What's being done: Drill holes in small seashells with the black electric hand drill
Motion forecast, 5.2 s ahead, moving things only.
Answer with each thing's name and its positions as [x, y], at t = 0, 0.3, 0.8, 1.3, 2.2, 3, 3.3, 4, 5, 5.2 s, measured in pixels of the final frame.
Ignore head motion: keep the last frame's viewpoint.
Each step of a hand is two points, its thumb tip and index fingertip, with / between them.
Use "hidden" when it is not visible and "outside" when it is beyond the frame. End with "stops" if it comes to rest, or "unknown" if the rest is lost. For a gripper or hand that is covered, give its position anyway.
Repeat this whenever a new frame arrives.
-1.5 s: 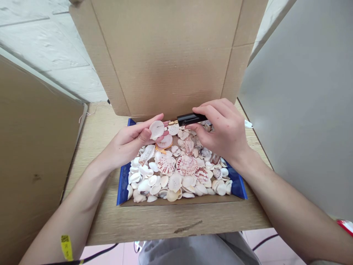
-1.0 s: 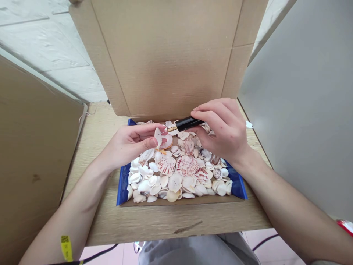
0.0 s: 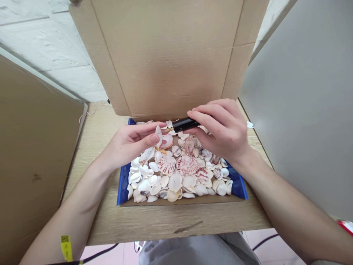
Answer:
black electric hand drill: [188, 123] [185, 130] [188, 127] [193, 117] [191, 122] [193, 119] [193, 122] [194, 120] [193, 123] [192, 124]
round white seashell: [159, 135] [160, 134] [158, 130] [156, 128] [158, 130] [157, 132] [157, 133] [158, 135] [155, 128] [154, 128]
left hand: [164, 136]/[168, 125] [165, 143]/[167, 122] [163, 137]/[164, 118] [162, 133]/[163, 119] [163, 135]/[166, 121] [161, 133]/[166, 120] [161, 132]/[166, 120] [162, 137]/[168, 123] [155, 126]/[161, 115] [155, 126]/[161, 115]
right hand: [187, 128]/[186, 118] [180, 135]/[187, 125] [182, 131]/[184, 121] [190, 120]/[188, 109] [190, 122]/[186, 117] [191, 121]/[188, 114] [186, 127]/[188, 115] [189, 124]/[189, 114] [185, 128]/[190, 121] [186, 128]/[190, 121]

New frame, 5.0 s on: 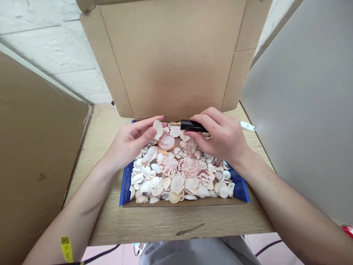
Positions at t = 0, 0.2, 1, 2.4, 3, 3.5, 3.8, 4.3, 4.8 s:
left hand: [158, 128]/[164, 117] [159, 128]/[164, 117] [165, 133]/[168, 121] [165, 134]/[167, 122] stops

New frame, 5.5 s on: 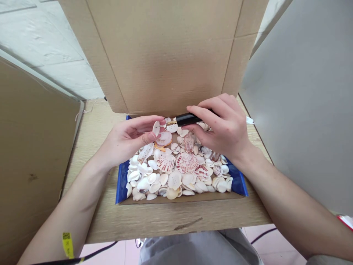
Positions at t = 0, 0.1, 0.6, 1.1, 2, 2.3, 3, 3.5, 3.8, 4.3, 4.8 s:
black electric hand drill: [191, 118] [191, 118] [191, 122] [192, 118] [187, 130] [192, 118] [199, 111] [199, 110] [199, 111] [199, 111] [190, 125]
round white seashell: [156, 130] [156, 130] [156, 129] [156, 132] [159, 133] [150, 123] [164, 136] stops
left hand: [162, 134]/[164, 119] [161, 133]/[164, 119] [162, 133]/[164, 119] [162, 134]/[165, 121] [165, 141]/[166, 122] [156, 127]/[157, 114] [163, 134]/[167, 131] [184, 154]/[163, 169] [210, 181]/[199, 175] [218, 190]/[225, 178] [151, 122]/[155, 117]
right hand: [185, 125]/[187, 112] [186, 124]/[187, 111] [180, 128]/[190, 121] [188, 123]/[186, 110] [178, 137]/[185, 126] [182, 127]/[190, 116] [189, 115]/[195, 109] [189, 115]/[194, 110] [188, 115]/[195, 111] [188, 115]/[195, 109] [180, 131]/[189, 123]

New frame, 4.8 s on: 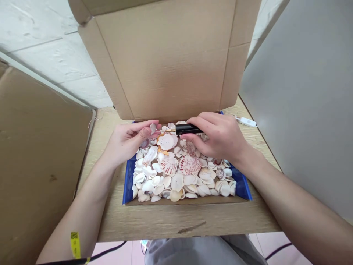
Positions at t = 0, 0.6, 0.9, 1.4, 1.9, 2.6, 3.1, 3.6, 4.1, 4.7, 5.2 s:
black electric hand drill: [191, 129] [191, 123] [192, 125] [193, 122] [191, 123] [192, 124] [191, 127] [190, 124] [190, 128] [190, 128] [189, 125]
small greyish seashell: [153, 128] [157, 133] [158, 136] [157, 133] [158, 133] [158, 138] [156, 136] [157, 134] [156, 134] [156, 132] [158, 134]
left hand: [154, 128]/[158, 122] [158, 132]/[165, 126] [163, 139]/[168, 130] [160, 133]/[165, 125] [162, 137]/[167, 127] [165, 143]/[166, 131] [162, 142]/[164, 129] [163, 140]/[165, 130] [161, 139]/[164, 129] [160, 139]/[163, 126] [162, 141]/[165, 128]
right hand: [182, 135]/[190, 127] [186, 129]/[187, 119] [189, 127]/[185, 119] [188, 127]/[186, 117] [186, 130]/[186, 117] [190, 125]/[187, 119] [183, 135]/[188, 121] [189, 127]/[188, 118] [182, 134]/[191, 127] [182, 134]/[191, 127] [186, 129]/[188, 120]

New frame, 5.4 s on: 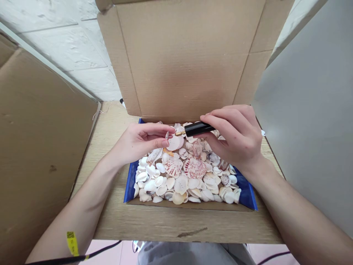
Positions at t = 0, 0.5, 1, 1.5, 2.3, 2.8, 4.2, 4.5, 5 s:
black electric hand drill: [201, 127] [200, 131] [199, 130] [194, 136] [200, 127] stops
small greyish seashell: [167, 135] [165, 133] [168, 136] [167, 136] [160, 124] [160, 126] [165, 136] stops
left hand: [172, 143]/[176, 131] [170, 141]/[173, 128] [173, 146]/[178, 131] [171, 141]/[174, 133] [163, 126]/[164, 115] [165, 130]/[166, 117] [170, 140]/[172, 130] stops
right hand: [199, 130]/[200, 120] [191, 136]/[200, 130] [196, 134]/[199, 125] [186, 144]/[195, 131] [192, 134]/[200, 125] [194, 132]/[201, 124] [203, 127]/[197, 119] [194, 135]/[198, 124] [197, 133]/[197, 123]

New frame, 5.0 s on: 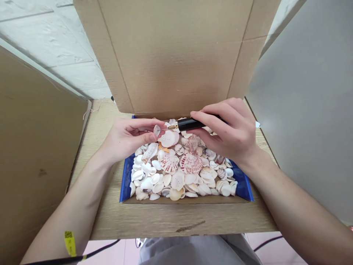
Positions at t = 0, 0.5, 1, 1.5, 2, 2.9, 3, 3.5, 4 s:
small greyish seashell: [157, 131] [157, 130] [158, 128] [159, 127] [162, 131] [161, 129] [161, 129] [155, 122] [155, 125]
left hand: [162, 135]/[165, 124] [162, 135]/[164, 122] [164, 137]/[166, 121] [164, 133]/[164, 118] [165, 140]/[168, 122] [165, 136]/[168, 119] [165, 136]/[168, 120] [157, 125]/[160, 114] [157, 128]/[159, 116]
right hand: [191, 128]/[191, 117] [193, 124]/[192, 112] [185, 135]/[193, 124] [186, 134]/[193, 121] [184, 137]/[191, 123] [184, 138]/[190, 123] [184, 138]/[190, 123] [189, 127]/[195, 116] [188, 131]/[193, 120]

